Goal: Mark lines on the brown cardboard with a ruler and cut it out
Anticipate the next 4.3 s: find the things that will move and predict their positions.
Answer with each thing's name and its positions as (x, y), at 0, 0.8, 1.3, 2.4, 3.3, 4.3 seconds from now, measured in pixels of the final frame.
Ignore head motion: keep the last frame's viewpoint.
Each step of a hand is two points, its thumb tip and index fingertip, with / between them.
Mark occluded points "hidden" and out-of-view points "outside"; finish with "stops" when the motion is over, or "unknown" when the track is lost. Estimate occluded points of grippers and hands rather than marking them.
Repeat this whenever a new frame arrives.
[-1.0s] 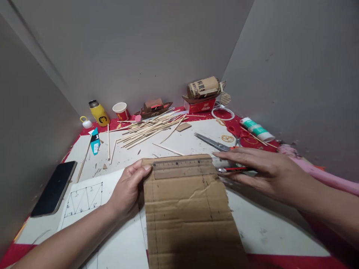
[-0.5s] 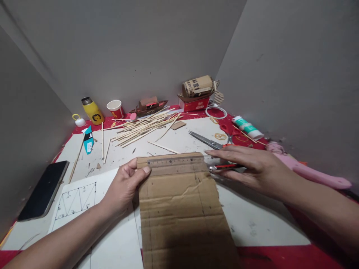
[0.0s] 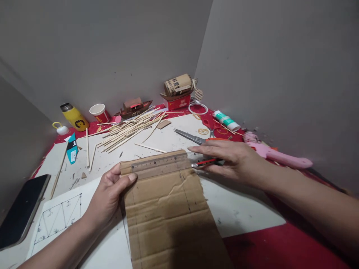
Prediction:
brown cardboard sheet: (168, 213) (164, 215) (163, 215) (169, 210) (165, 217) (169, 222)
clear plastic ruler: (171, 162) (169, 165) (166, 166) (169, 163) (165, 168) (171, 168)
red and black pencil: (212, 161) (209, 162) hidden (225, 155) (190, 192) (238, 155)
left hand: (139, 174)/(141, 165) (140, 179)/(140, 169) (139, 180)/(140, 168) (141, 174)/(138, 166) (145, 175)/(141, 170) (169, 206)/(165, 176)

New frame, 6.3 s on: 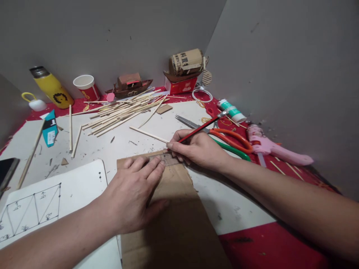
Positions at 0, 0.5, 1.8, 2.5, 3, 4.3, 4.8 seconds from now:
clear plastic ruler: (165, 159) (166, 159) (166, 160) (166, 161) (167, 163) (184, 186) (184, 182)
red and black pencil: (197, 130) (196, 130) (195, 131) (196, 130) (196, 131) (232, 194) (230, 206)
left hand: (165, 200)/(164, 165) (165, 199)/(165, 166) (167, 200)/(165, 167) (166, 201)/(165, 169) (166, 200)/(167, 171) (156, 196)/(166, 186) (151, 182)/(154, 158)
right hand: (163, 147)/(173, 149) (162, 147)/(172, 149) (165, 148)/(172, 149) (165, 149)/(173, 151) (165, 149)/(173, 151) (196, 169)/(186, 170) (200, 197)/(190, 184)

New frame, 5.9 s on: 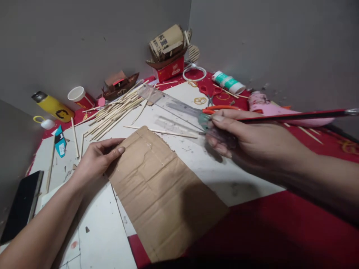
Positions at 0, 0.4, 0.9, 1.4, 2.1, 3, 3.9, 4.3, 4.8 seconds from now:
brown cardboard sheet: (160, 187) (155, 184) (193, 197) (193, 208) (104, 182) (187, 264) (162, 214) (144, 211) (91, 210)
clear plastic ruler: (182, 112) (185, 143) hidden hidden (172, 159) hidden hidden (202, 182) (165, 155)
red and black pencil: (278, 118) (244, 146) (333, 158) (351, 161) (202, 178) (335, 169) (302, 182) (277, 160) (200, 166)
left hand: (128, 148)/(126, 141) (118, 144)/(114, 135) (104, 116)/(104, 116) (151, 219)/(142, 185) (69, 195)/(91, 177) outside/(49, 179) (129, 234)/(133, 196) (107, 226)/(115, 198) (62, 223)/(58, 201)
right hand: (206, 120)/(215, 129) (196, 136)/(186, 131) (220, 181)/(207, 173) (256, 185)/(209, 172) (185, 172)/(172, 162) (222, 182)/(204, 169) (206, 190)/(181, 173) (199, 158)/(185, 154) (186, 168)/(174, 151)

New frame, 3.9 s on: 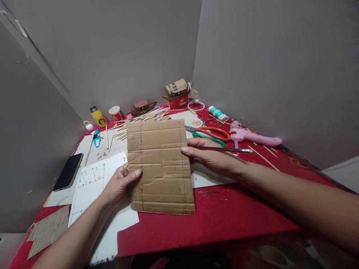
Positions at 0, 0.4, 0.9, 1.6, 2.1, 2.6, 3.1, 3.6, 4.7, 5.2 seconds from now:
brown cardboard sheet: (160, 164) (151, 167) (127, 156) (145, 174) (162, 191) (159, 192) (159, 201) (160, 201) (159, 202) (156, 202)
clear plastic ruler: hidden (185, 158) (168, 151) (178, 147) (173, 128) (173, 134) (172, 162) stops
red and black pencil: (219, 149) (218, 145) (191, 161) (202, 154) (222, 145) (250, 134) (235, 161) (230, 158) (225, 158) (225, 159)
left hand: (143, 171)/(145, 162) (133, 166)/(135, 162) (114, 159)/(111, 152) (124, 176)/(127, 158) (143, 179)/(143, 162) (136, 160)/(136, 155) (142, 168)/(145, 165) (133, 161)/(138, 166) (129, 162)/(134, 168) (130, 161)/(140, 169)
right hand: (180, 149)/(174, 151) (182, 141)/(178, 145) (181, 160)/(175, 150) (186, 153)/(184, 153) (179, 151)/(181, 145) (193, 138)/(196, 149) (186, 159)/(195, 163) (186, 159)/(191, 163) (184, 158)/(199, 168) unknown

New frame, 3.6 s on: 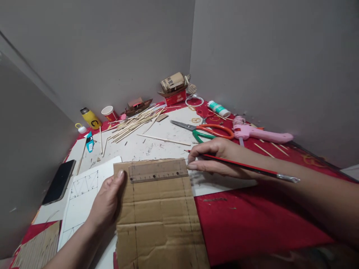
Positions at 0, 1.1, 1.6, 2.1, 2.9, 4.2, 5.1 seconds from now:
brown cardboard sheet: (159, 217) (158, 220) (153, 222) (154, 222) (156, 222) (154, 213) (154, 204)
clear plastic ruler: (168, 170) (170, 170) (169, 171) (168, 172) (166, 169) (165, 167) (152, 154)
red and black pencil: (238, 164) (232, 165) (233, 166) (234, 168) (236, 163) (222, 157) (217, 135)
left hand: (126, 171)/(133, 174) (122, 172)/(128, 177) (122, 173)/(134, 180) (134, 181)/(138, 176) (136, 179)/(133, 170) (135, 178)/(137, 172) (121, 163)/(126, 160)
right hand: (186, 166)/(192, 170) (184, 164)/(202, 175) unknown

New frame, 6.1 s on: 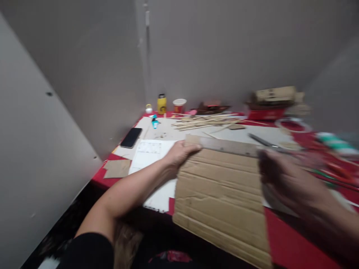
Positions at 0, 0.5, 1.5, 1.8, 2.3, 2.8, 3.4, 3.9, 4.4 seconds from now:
brown cardboard sheet: (220, 191) (227, 185) (237, 187) (238, 186) (236, 186) (237, 185) (230, 181) (233, 183) (222, 182)
clear plastic ruler: (244, 149) (257, 144) (265, 146) (267, 146) (265, 146) (266, 146) (255, 141) (260, 145) (236, 146)
red and black pencil: (317, 179) (355, 179) outside outside outside outside outside (358, 174) hidden
left hand: (201, 142)/(203, 144) (211, 142)/(206, 140) (214, 143)/(208, 141) (214, 143)/(209, 141) (215, 142)/(209, 142) (214, 142)/(207, 142) (213, 139)/(206, 138) (216, 142)/(207, 141) (211, 142)/(204, 143)
right hand: (257, 144)/(265, 158) (281, 140)/(265, 153) (295, 142)/(268, 154) (295, 143)/(270, 156) (292, 144)/(265, 152) (298, 142)/(267, 150) (300, 137)/(273, 140) (283, 141)/(264, 147) unknown

